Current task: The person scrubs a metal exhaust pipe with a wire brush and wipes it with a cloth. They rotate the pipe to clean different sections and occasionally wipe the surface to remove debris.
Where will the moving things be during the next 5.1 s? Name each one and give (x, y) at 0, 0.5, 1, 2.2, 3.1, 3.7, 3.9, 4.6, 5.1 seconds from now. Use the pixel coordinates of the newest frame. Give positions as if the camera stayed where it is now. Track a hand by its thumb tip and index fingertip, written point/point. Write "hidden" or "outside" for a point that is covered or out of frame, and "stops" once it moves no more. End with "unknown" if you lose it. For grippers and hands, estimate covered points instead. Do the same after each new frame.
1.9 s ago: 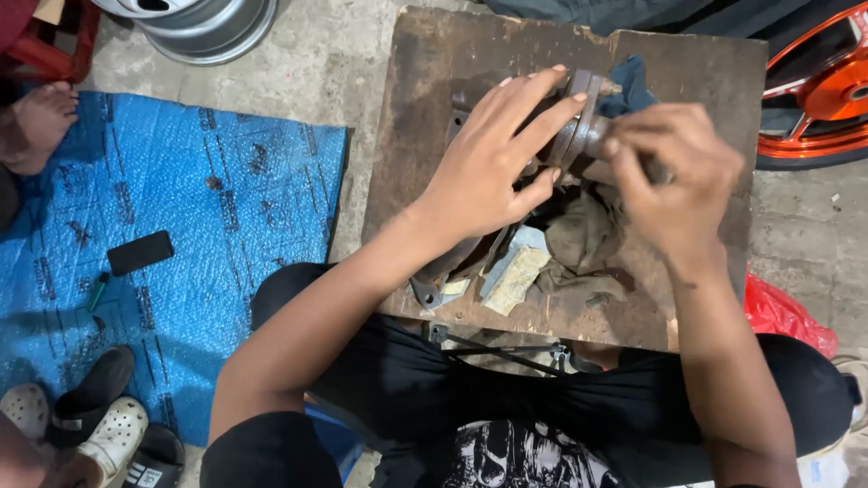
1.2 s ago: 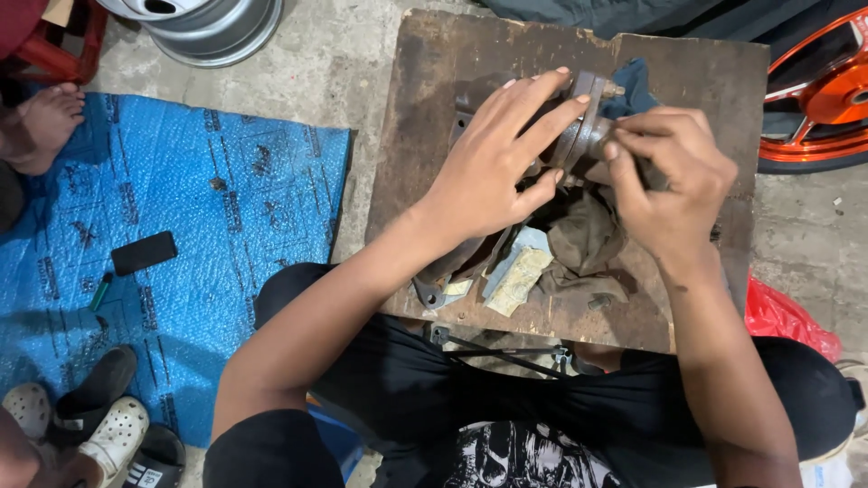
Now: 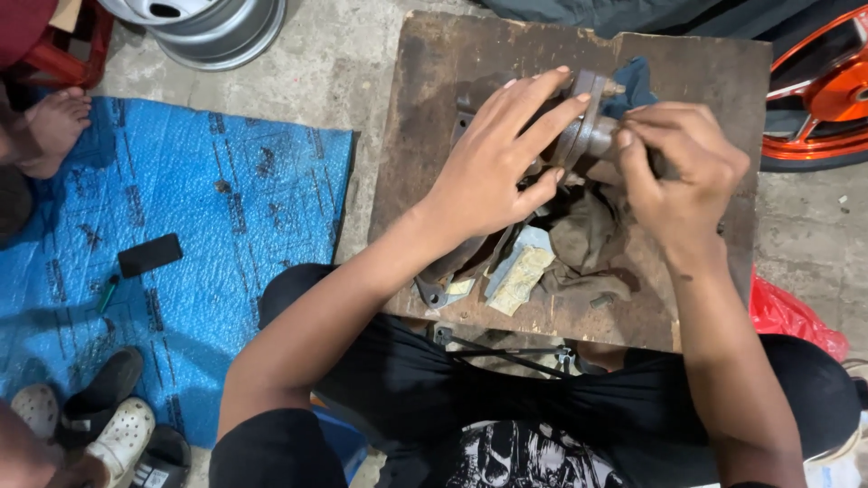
small brown piece of sandpaper: (621, 126) (628, 123) (613, 123) (605, 134) (613, 125) (606, 134) (608, 131) (619, 122) (616, 124)
right hand: (628, 126)/(622, 129) (636, 119)/(628, 129) (618, 123)/(613, 125) (609, 132)/(608, 138) (613, 130)/(614, 132) (607, 136)/(611, 136) (614, 128)/(616, 132) (621, 120)/(621, 129) (630, 114)/(626, 127)

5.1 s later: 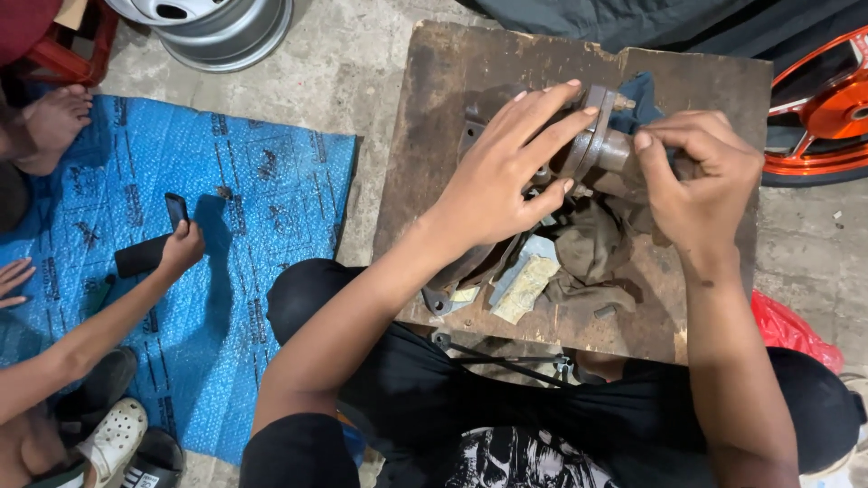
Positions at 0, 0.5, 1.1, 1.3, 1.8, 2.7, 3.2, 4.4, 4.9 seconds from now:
small brown piece of sandpaper: (628, 136) (624, 138) (623, 141) (614, 146) (618, 143) (627, 134) hidden hidden (623, 163)
right hand: (642, 127)/(638, 139) (630, 139)/(630, 144) (624, 138)/(629, 143) (619, 146)/(621, 148) (619, 144)/(623, 145) (632, 135)/(626, 131) (624, 151)/(629, 130) (586, 194)/(614, 152) (619, 166)/(628, 160)

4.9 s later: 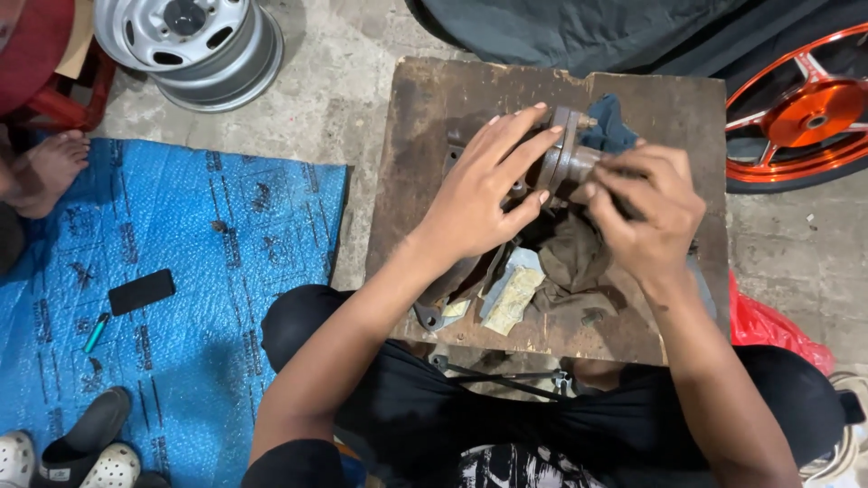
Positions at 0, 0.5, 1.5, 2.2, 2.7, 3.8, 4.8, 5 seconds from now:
small brown piece of sandpaper: (591, 176) (599, 172) (617, 168) (607, 167) (605, 166) (603, 177) hidden hidden
right hand: (588, 179)/(595, 173) (603, 170)/(605, 174) (628, 167)/(627, 174) (616, 165)/(614, 171) (615, 163)/(616, 172) (608, 185)/(606, 166) (553, 213)/(595, 157) (552, 210)/(597, 150)

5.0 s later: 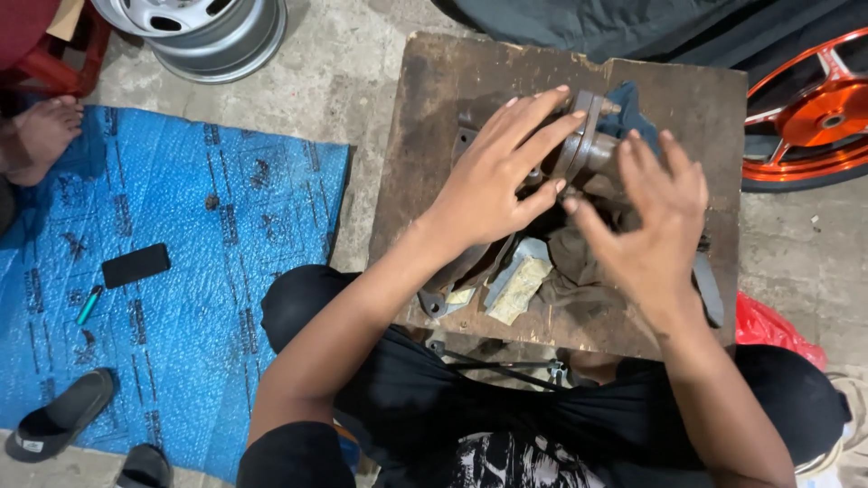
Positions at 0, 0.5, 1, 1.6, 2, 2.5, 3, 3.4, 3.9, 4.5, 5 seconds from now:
right hand: (570, 198)/(621, 137) (575, 192)/(631, 133) (572, 197)/(624, 132) (575, 197)/(624, 139) (587, 195)/(641, 136) (575, 205)/(646, 139) (571, 224)/(641, 159) (572, 220)/(649, 140) (565, 216)/(644, 134) (559, 219)/(635, 133) (568, 207)/(637, 136)

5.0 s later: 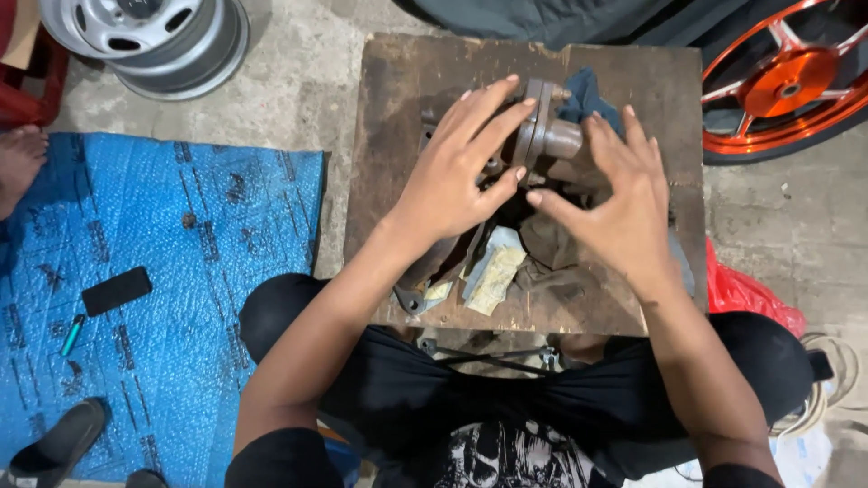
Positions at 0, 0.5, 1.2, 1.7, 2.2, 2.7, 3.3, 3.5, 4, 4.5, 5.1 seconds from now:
right hand: (530, 194)/(590, 118) (534, 186)/(561, 123) (519, 202)/(555, 128) (539, 191)/(558, 123) (558, 164)/(576, 113) (563, 165)/(579, 119) (592, 151)/(594, 151) (599, 147)/(598, 146) (596, 153)/(600, 155) (587, 153)/(591, 153) (591, 135)/(589, 139)

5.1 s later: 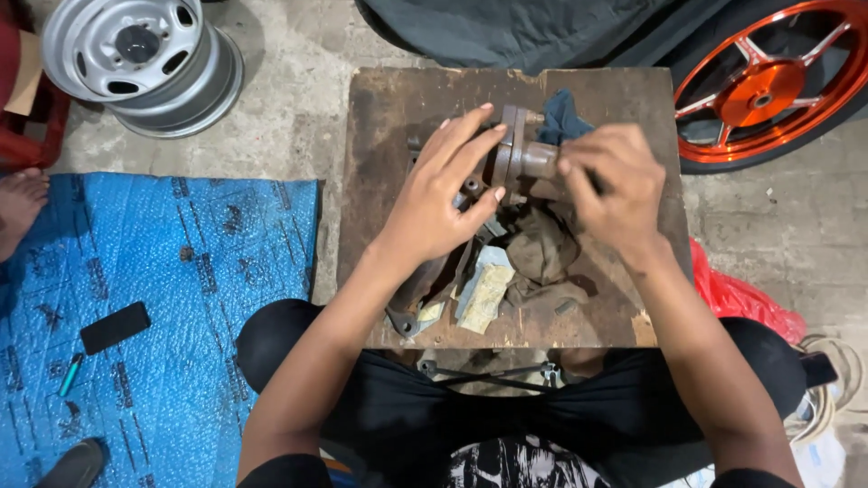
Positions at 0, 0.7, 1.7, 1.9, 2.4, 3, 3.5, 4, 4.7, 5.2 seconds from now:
small brown piece of sandpaper: (559, 157) (545, 155) (558, 154) (552, 161) (554, 152) (561, 160) (567, 167) (560, 167) (550, 153) (540, 153)
right hand: (563, 156)/(562, 160) (548, 154)/(547, 158) (570, 144)/(570, 160) (560, 155)/(565, 163) (567, 153)/(563, 153) (570, 160)/(561, 168) (576, 168)/(568, 177) (573, 168)/(564, 174) (534, 175)/(550, 146) (532, 163)/(548, 145)

